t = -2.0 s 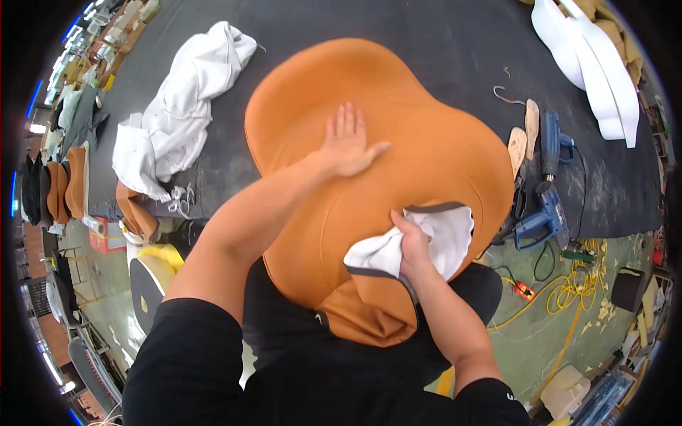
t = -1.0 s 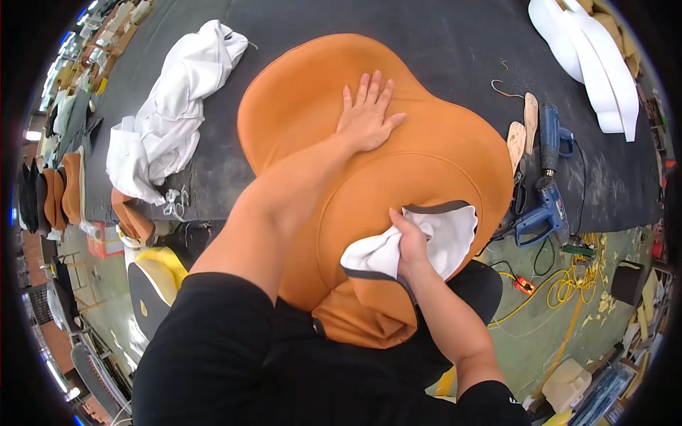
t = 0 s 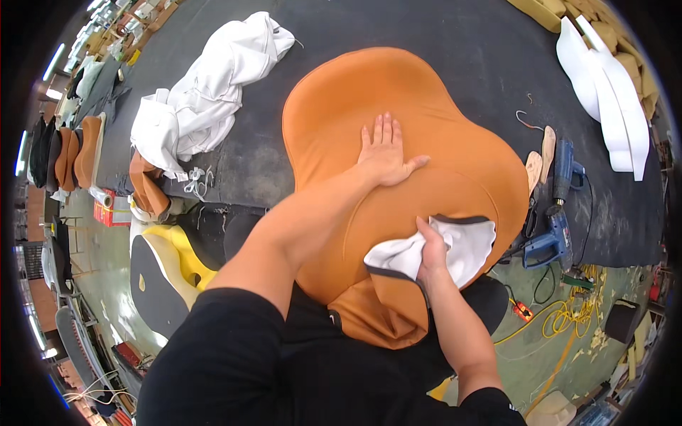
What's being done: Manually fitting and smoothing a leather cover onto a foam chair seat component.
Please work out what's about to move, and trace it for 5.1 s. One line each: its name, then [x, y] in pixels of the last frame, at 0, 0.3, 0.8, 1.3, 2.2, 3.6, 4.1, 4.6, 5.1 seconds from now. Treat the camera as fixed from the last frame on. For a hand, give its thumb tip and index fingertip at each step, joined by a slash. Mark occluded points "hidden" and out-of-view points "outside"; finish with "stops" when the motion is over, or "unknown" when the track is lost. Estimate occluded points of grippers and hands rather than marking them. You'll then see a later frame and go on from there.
left hand: [427, 161]/[394, 122] [422, 198]/[407, 157] [369, 173]/[367, 142] [377, 170]/[385, 148] [428, 215]/[443, 182] [429, 221]/[444, 184] [436, 216]/[447, 178] unknown
right hand: [417, 219]/[407, 212] [422, 216]/[409, 209] [416, 220]/[411, 218] [423, 221]/[420, 216] [420, 217]/[414, 212] [424, 214]/[417, 204] [428, 218]/[421, 214] stops

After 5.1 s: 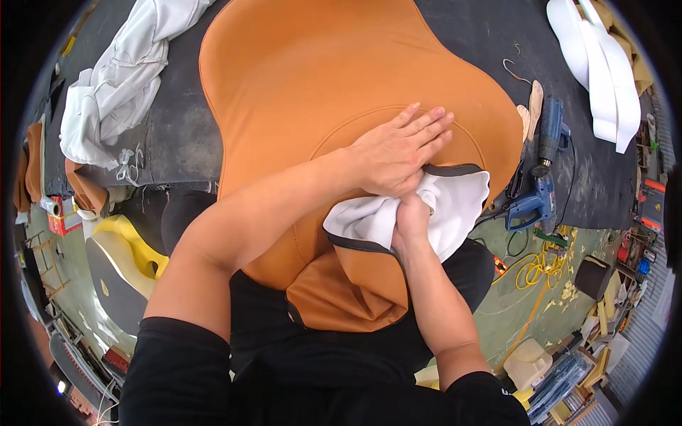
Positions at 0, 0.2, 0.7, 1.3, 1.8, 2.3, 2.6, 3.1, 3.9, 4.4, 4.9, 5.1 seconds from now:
left hand: [415, 167]/[448, 131] [409, 163]/[435, 122] [408, 165]/[435, 123] [397, 172]/[418, 129] [373, 195]/[379, 154] [417, 147]/[450, 122] [416, 149]/[449, 122] [418, 155]/[451, 129] [391, 163]/[406, 123] [388, 160]/[399, 120] [394, 152]/[404, 114] [389, 178]/[396, 139]
right hand: [398, 180]/[392, 170] [396, 177]/[389, 167] [394, 173]/[388, 168] [394, 175]/[386, 167] [406, 156]/[399, 152] [398, 162]/[399, 152] [397, 162]/[402, 151] [397, 170]/[398, 154] [369, 188]/[372, 177] [366, 189]/[372, 174] [369, 188]/[375, 167] [387, 188]/[387, 170]

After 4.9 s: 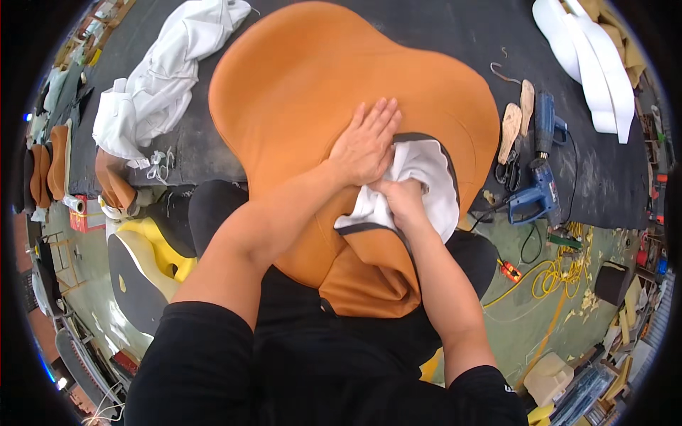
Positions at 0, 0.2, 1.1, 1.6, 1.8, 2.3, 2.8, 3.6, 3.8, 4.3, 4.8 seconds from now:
foam chair seat with orange leather cover: [354, 151] [355, 151] [340, 159] [341, 159] [342, 156] [341, 157] stops
left hand: [390, 150]/[396, 117] [387, 173]/[391, 139] [414, 154]/[440, 135] unknown
right hand: [370, 183]/[376, 166] [387, 183]/[387, 169] [385, 171]/[392, 161] [383, 175]/[394, 158] [385, 175]/[397, 157] [386, 173]/[397, 154] [383, 174]/[392, 160] [377, 177]/[379, 165] [377, 175]/[377, 168] [379, 174]/[377, 173] [377, 164]/[374, 163]

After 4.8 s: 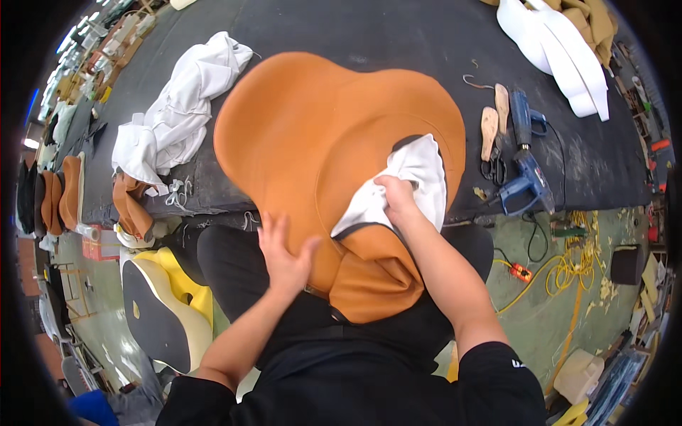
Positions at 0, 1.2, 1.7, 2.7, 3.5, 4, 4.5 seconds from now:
foam chair seat with orange leather cover: [343, 179] [343, 174] [348, 170] [350, 171] [346, 178] [342, 181] [353, 140]
left hand: [313, 237]/[281, 214] [350, 163]/[362, 137] [416, 169]/[444, 147] [407, 160]/[424, 132] [361, 200]/[351, 167] [331, 255]/[297, 223] [367, 272]/[349, 220]
right hand: [376, 178]/[373, 178] [383, 170]/[386, 177] [387, 184]/[394, 182] [383, 182]/[387, 178] [381, 179]/[381, 175] [379, 177]/[379, 174] [372, 150]/[367, 148]

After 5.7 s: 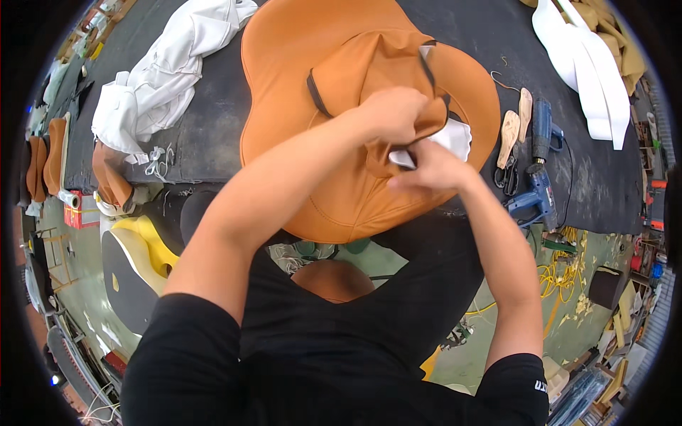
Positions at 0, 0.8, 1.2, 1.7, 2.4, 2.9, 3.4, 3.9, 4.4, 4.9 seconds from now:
foam chair seat with orange leather cover: [364, 119] [362, 108] [356, 112] [345, 107] [346, 115] [348, 106] [356, 105] stops
left hand: [406, 126]/[411, 110] [270, 105]/[242, 80] [278, 109]/[253, 79] [405, 93]/[399, 83] [414, 106]/[432, 107] [356, 109]/[362, 101] [352, 97]/[365, 86] [386, 93]/[390, 70] [366, 116]/[369, 79] [353, 121]/[359, 87]
right hand: [395, 178]/[395, 152] [344, 158]/[351, 147] [343, 162]/[349, 139] [355, 149]/[350, 119] [352, 152]/[347, 130] [363, 141]/[347, 136] [350, 159]/[341, 146] [367, 152]/[351, 145] [346, 171]/[344, 142] [346, 165]/[342, 140]

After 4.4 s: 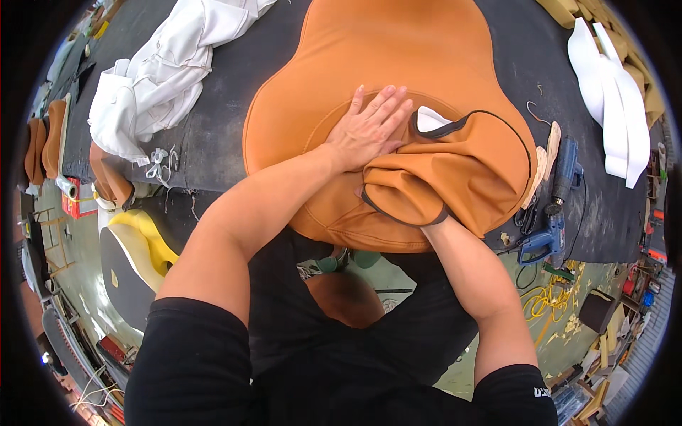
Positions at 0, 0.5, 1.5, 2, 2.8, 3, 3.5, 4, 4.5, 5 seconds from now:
foam chair seat with orange leather cover: [389, 126] [391, 128] [392, 136] [388, 129] [382, 137] [382, 141] [382, 145] [380, 148] [383, 153] [386, 152]
left hand: [399, 140]/[409, 101] [384, 144]/[396, 107] [367, 107]/[388, 88] [385, 141]/[407, 125] [409, 129]/[422, 101] [398, 121]/[411, 94] [391, 142]/[406, 122] [379, 151]/[387, 119] [362, 161]/[369, 126] [361, 161]/[372, 128]
right hand: [371, 198]/[371, 165] [372, 193]/[369, 162] [364, 189]/[369, 169] [373, 183]/[375, 151] [367, 190]/[378, 164] [366, 190]/[375, 172] [368, 187]/[372, 159] [375, 191]/[377, 164] [372, 188]/[370, 160] [376, 184]/[365, 157]

